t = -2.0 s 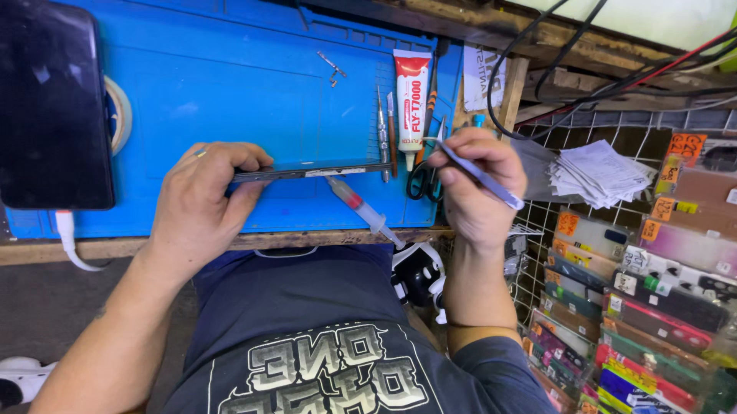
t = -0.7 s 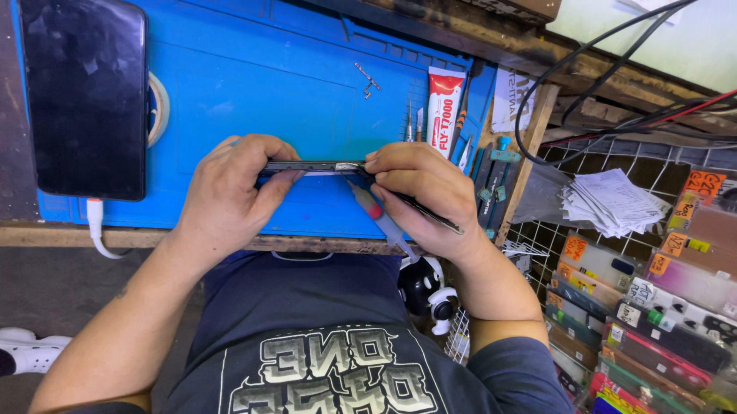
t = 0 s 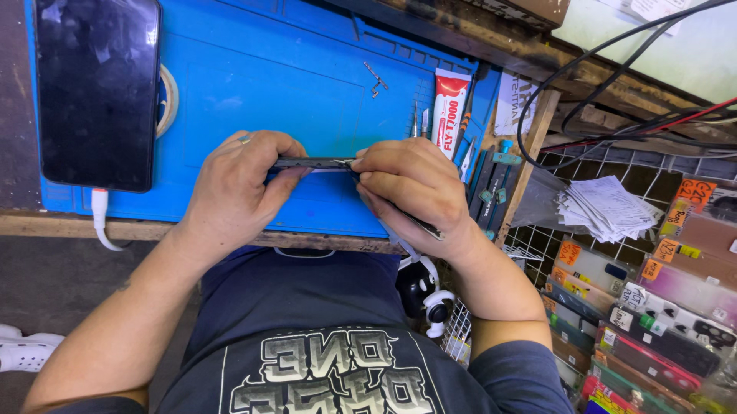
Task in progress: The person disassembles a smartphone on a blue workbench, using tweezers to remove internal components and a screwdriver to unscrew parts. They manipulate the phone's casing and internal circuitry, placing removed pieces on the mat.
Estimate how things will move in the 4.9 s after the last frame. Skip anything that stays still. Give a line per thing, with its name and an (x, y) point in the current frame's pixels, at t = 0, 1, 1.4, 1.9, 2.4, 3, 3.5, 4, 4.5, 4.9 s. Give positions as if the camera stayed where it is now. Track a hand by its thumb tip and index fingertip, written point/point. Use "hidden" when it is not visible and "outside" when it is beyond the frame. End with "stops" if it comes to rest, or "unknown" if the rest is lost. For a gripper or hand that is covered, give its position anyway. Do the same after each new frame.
disassembled smartphone: (334, 164) (340, 158) (310, 140) (311, 134) (316, 136) (320, 139) (333, 123) (332, 119) stops
black curved tweezers: (401, 210) (448, 170) (422, 148) (450, 147) (439, 174) (424, 196) (447, 193) (430, 180) (431, 180) (416, 179)
left hand: (303, 171)/(295, 154) (304, 166)/(292, 149) (273, 139)/(253, 103) (283, 173)/(286, 97) (293, 179)/(289, 105) (308, 175)/(307, 124) (315, 145)/(307, 120) (322, 139)/(306, 123) stops
right hand: (358, 188)/(362, 180) (407, 154)/(414, 130) (397, 149)/(397, 120) (420, 137)/(428, 108) (415, 173)/(422, 162) (403, 191)/(412, 181) (422, 187)/(434, 177) (398, 172)/(405, 163) (399, 170)/(407, 163) (380, 169)/(389, 161)

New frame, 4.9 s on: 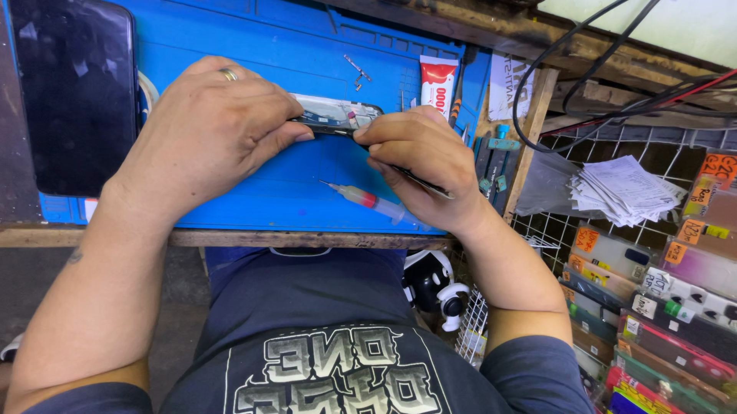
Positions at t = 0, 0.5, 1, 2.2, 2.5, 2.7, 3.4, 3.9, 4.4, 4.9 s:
disassembled smartphone: (313, 114) (311, 113) (311, 114) (322, 129) (309, 134) stops
black curved tweezers: (403, 171) (395, 167) (393, 168) (487, 136) (483, 136) (485, 136) (485, 134) (479, 133) (464, 137) (476, 125)
left hand: (310, 135)/(291, 121) (310, 137)/(289, 122) (311, 135)/(292, 119) (293, 163)/(288, 125) (292, 173)/(289, 130) (295, 166)/(291, 138) (293, 117)/(286, 86) (298, 172)/(307, 89) (283, 165)/(280, 85) (296, 172)/(294, 105)
right hand: (367, 163)/(374, 154) (361, 158)/(368, 150) (359, 160)/(367, 152) (451, 133)/(464, 120) (445, 133)/(459, 117) (449, 133)/(463, 117) (449, 131)/(461, 115) (445, 130)/(457, 115) (434, 132)/(443, 117) (448, 120)/(460, 103)

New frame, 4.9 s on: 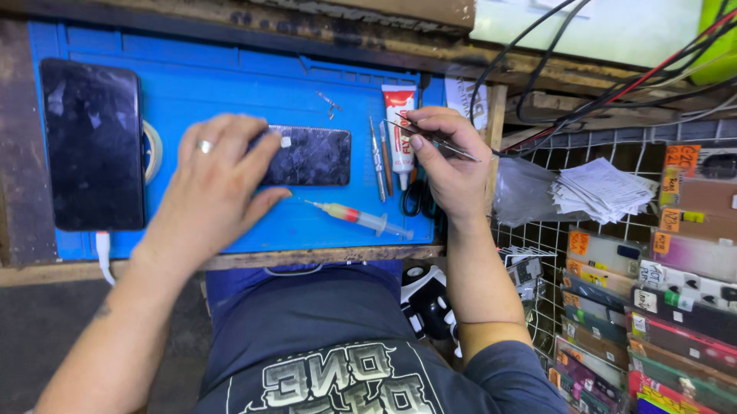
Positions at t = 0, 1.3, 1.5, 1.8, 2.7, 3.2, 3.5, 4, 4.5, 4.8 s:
black curved tweezers: (435, 139) (506, 127) (454, 133) (429, 116) (431, 123) stops
flux syringe: (360, 219) (302, 101) (349, 133) (388, 174) (369, 179) stops
left hand: (283, 198)/(277, 139) (281, 104)/(288, 86) (312, 130)/(331, 112) (375, 150)/(383, 141) (331, 330)/(341, 303) (299, 276)/(298, 259) (300, 288)/(301, 268) (298, 292)/(298, 275) (299, 294)/(299, 278) (299, 296)/(299, 281)
right hand: (415, 140)/(422, 124) (471, 124)/(491, 110) (444, 124)/(445, 109) (432, 133)/(420, 104) (535, 215)/(539, 215) (380, 296)/(374, 285) (378, 308)/(407, 277) (360, 313)/(376, 293) (355, 295)/(365, 287) (357, 291)/(363, 290)

